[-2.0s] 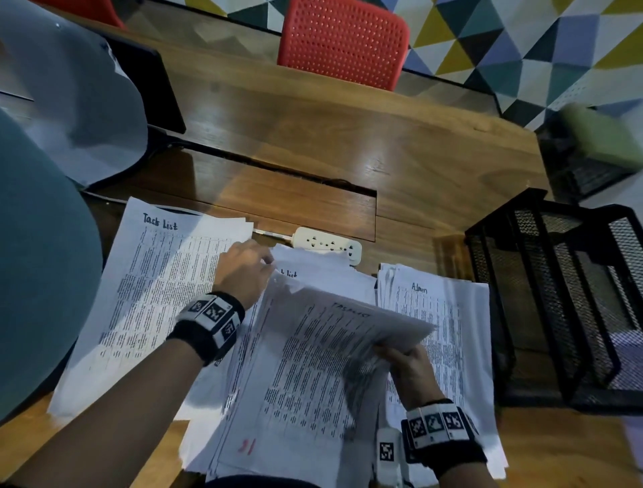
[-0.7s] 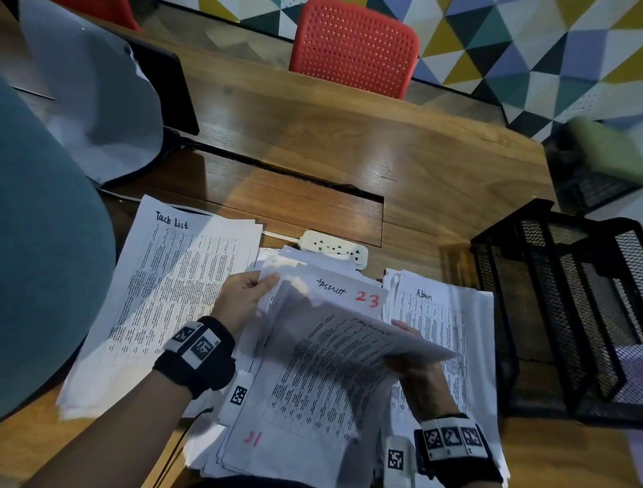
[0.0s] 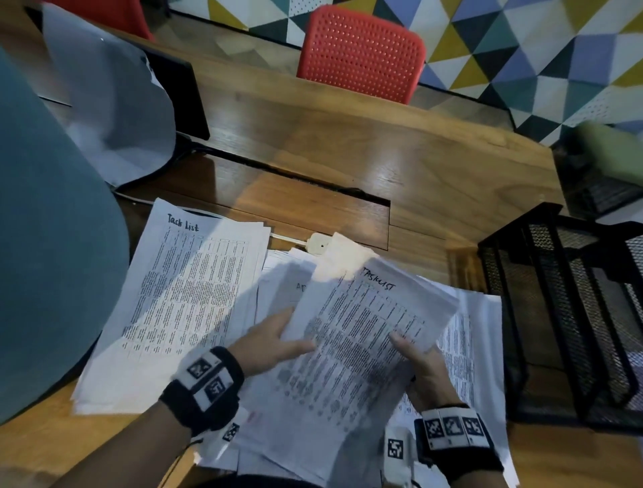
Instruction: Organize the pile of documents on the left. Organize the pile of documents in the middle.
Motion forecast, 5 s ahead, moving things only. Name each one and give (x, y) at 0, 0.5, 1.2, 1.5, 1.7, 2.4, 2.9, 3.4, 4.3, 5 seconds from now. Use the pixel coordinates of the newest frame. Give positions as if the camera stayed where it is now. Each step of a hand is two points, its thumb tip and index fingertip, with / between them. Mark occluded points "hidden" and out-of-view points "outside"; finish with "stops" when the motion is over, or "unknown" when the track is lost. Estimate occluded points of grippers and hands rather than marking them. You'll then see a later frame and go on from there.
paper bunch headed TASKLIST with red number: (342, 357) (210, 290) (173, 310) stops
paper bunch headed ADMIN: (281, 297) (281, 297) (320, 378) (324, 385) (325, 387) (327, 397) (330, 383) (331, 387) (329, 408) (329, 377)
left hand: (326, 337)/(319, 312) (165, 263)/(165, 247) (279, 312)/(263, 296) (276, 310)/(274, 290) (269, 304)/(267, 275) (291, 283)/(287, 270) (306, 287)/(290, 288) (299, 273)/(295, 286) (287, 280)/(279, 281) (296, 293)/(298, 301)
right hand: (387, 338)/(388, 317) (351, 333)/(376, 338) (385, 359)/(388, 358) (372, 382)/(374, 376) (364, 375)/(378, 361) (381, 372)/(381, 374) (380, 354)/(391, 343) (394, 350)/(396, 358) (398, 364)/(391, 342) (385, 368)/(395, 348)

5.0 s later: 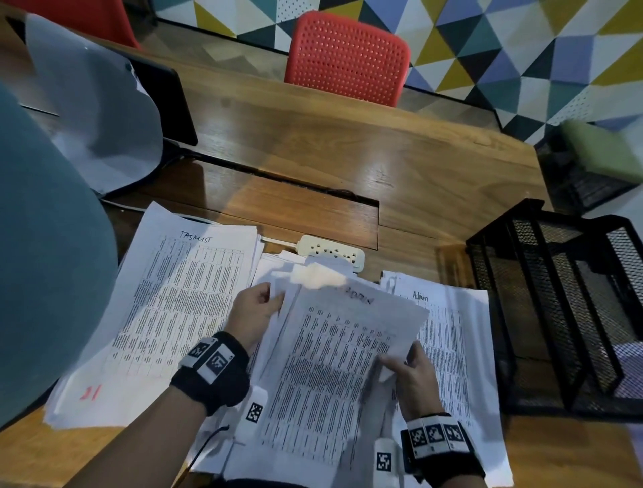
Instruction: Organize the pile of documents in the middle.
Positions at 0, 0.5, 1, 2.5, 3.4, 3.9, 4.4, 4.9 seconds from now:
paper bunch headed ADMIN: (321, 377) (325, 378) (352, 370) (455, 366) stops
paper bunch with faint yellow Task List heading: hidden hidden (280, 317) (313, 363) (331, 366) (330, 366) (323, 379) (324, 371)
left hand: (286, 295)/(289, 302) (290, 291)/(301, 303) (344, 356)/(340, 325) (277, 302)/(267, 278) (295, 272)/(297, 271) (287, 264)/(288, 266) (285, 279)/(284, 260) (292, 278)/(290, 255)
right hand: (376, 366)/(387, 345) (372, 358)/(378, 343) (395, 356)/(411, 341) (357, 338)/(358, 345) (382, 344)/(388, 344) (381, 341)/(375, 338) (408, 326)/(384, 348) (381, 350)/(376, 347)

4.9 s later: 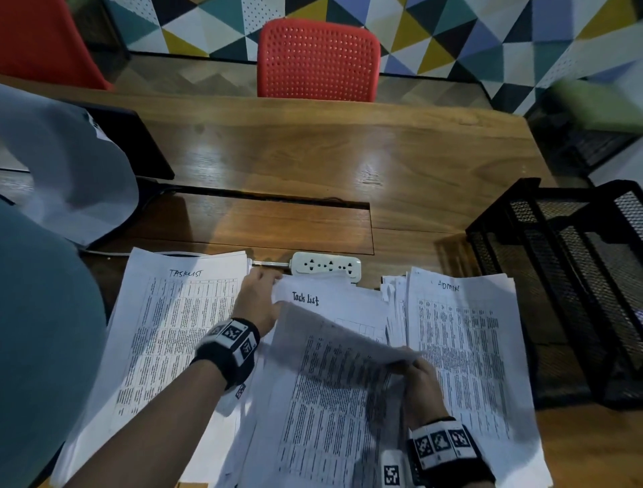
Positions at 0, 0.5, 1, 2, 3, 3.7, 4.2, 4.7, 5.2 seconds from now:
paper bunch with faint yellow Task List heading: (332, 397) (331, 399) (327, 412) (330, 409) (330, 389) (327, 411) (325, 404) (326, 392) (326, 413)
left hand: (288, 300)/(283, 277) (290, 305)/(278, 284) (294, 287)/(303, 314) (290, 295)/(281, 294) (297, 280)/(296, 294) (276, 313)/(284, 306) (299, 337)/(294, 302) (285, 314)/(287, 315) (284, 295)/(290, 308)
right hand: (391, 362)/(385, 362) (386, 364)/(385, 339) (374, 358)/(377, 346) (379, 347)/(382, 337) (397, 341)/(399, 342) (393, 348)/(401, 354) (377, 361)/(391, 326) (378, 356)/(385, 341) (394, 347)/(399, 359)

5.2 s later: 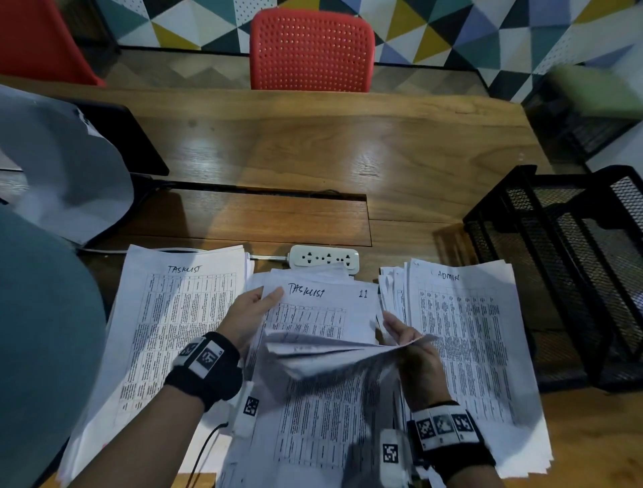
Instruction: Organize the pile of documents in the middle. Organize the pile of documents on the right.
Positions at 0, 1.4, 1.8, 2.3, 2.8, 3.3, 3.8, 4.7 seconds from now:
paper bunch with faint yellow Task List heading: (327, 402) (471, 354) (480, 351) stops
paper bunch headed ADMIN: hidden (315, 387) (311, 390) (340, 392) (344, 386) (339, 395) (346, 395) (346, 402)
left hand: (282, 288)/(289, 301) (297, 341)/(268, 319) (292, 336)/(244, 311) (298, 332)/(283, 317) (283, 310)/(280, 311) (291, 313)/(288, 307) (301, 309)/(306, 315) (318, 321)/(323, 334)
right hand: (392, 337)/(397, 348) (456, 334)/(471, 310) (334, 357)/(342, 359) (391, 344)/(409, 340) (407, 347)/(400, 340) (411, 349)/(416, 359) (392, 348)/(400, 332) (392, 355)/(400, 325)

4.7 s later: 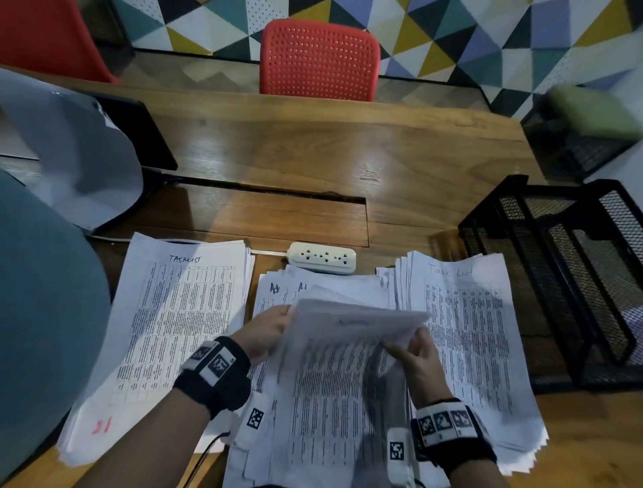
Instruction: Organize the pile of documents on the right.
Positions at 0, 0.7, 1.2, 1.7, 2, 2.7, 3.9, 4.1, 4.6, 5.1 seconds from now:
paper bunch with faint yellow Task List heading: (470, 350) (470, 350) (470, 350) (470, 350) (470, 350) (470, 350) (470, 350) (470, 350) (470, 350) (450, 345)
paper bunch headed ADMIN: (337, 392) (338, 399) (326, 409) (328, 388) (329, 399) (337, 357) (214, 333) (230, 340) (198, 309) (291, 347)
left hand: (313, 312)/(317, 326) (305, 320)/(311, 320) (274, 297)/(260, 288) (295, 302)/(298, 309) (295, 294)/(307, 316) (298, 295)/(306, 308) (172, 313)/(176, 297) (201, 311)/(201, 299) (152, 320)/(150, 301) (245, 324)/(243, 319)
right hand: (383, 348)/(392, 322) (389, 355)/(392, 342) (401, 342)/(399, 351) (391, 350)/(386, 336) (385, 351)/(383, 342) (397, 335)/(395, 324) (383, 351)/(391, 358) (387, 355)/(394, 359) (385, 357)/(394, 362) (498, 373)/(519, 381)

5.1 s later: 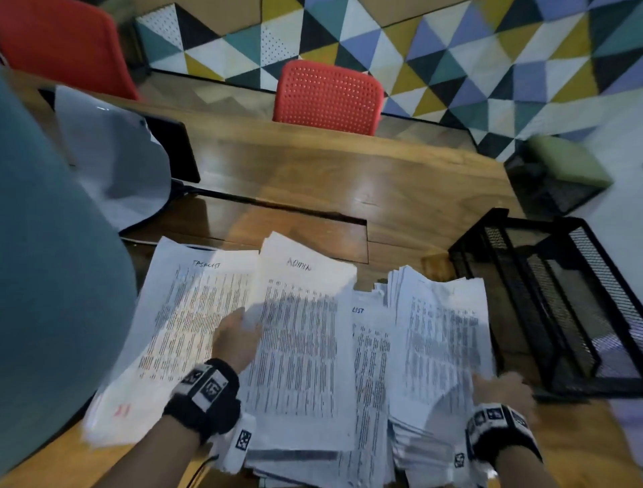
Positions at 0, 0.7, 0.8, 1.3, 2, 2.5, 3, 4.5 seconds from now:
paper bunch with faint yellow Task List heading: (440, 354) (429, 355) (428, 354) (355, 295) (302, 331) (296, 335) (233, 299) (192, 316)
paper bunch headed ADMIN: (298, 347) (291, 353) (291, 353) (292, 362) (293, 439) (301, 448) (415, 349) (444, 365)
sheet with blue TASK LIST heading: (370, 387) (370, 387) (370, 387) (370, 387) (370, 387) (370, 387) (370, 387) (321, 379)
left hand: (259, 323)/(256, 319) (255, 340)/(248, 330) (256, 339)/(249, 331) (254, 337)/(252, 340) (254, 299)/(264, 312) (267, 337)/(262, 335) (195, 303)/(184, 308) (291, 298)/(293, 280)
right hand: (482, 378)/(500, 387) (454, 378)/(468, 390) (466, 371)/(473, 369) (408, 324)/(406, 302) (346, 330)/(340, 330) (353, 350)/(367, 350) (454, 350)/(461, 356) (383, 364)/(374, 366)

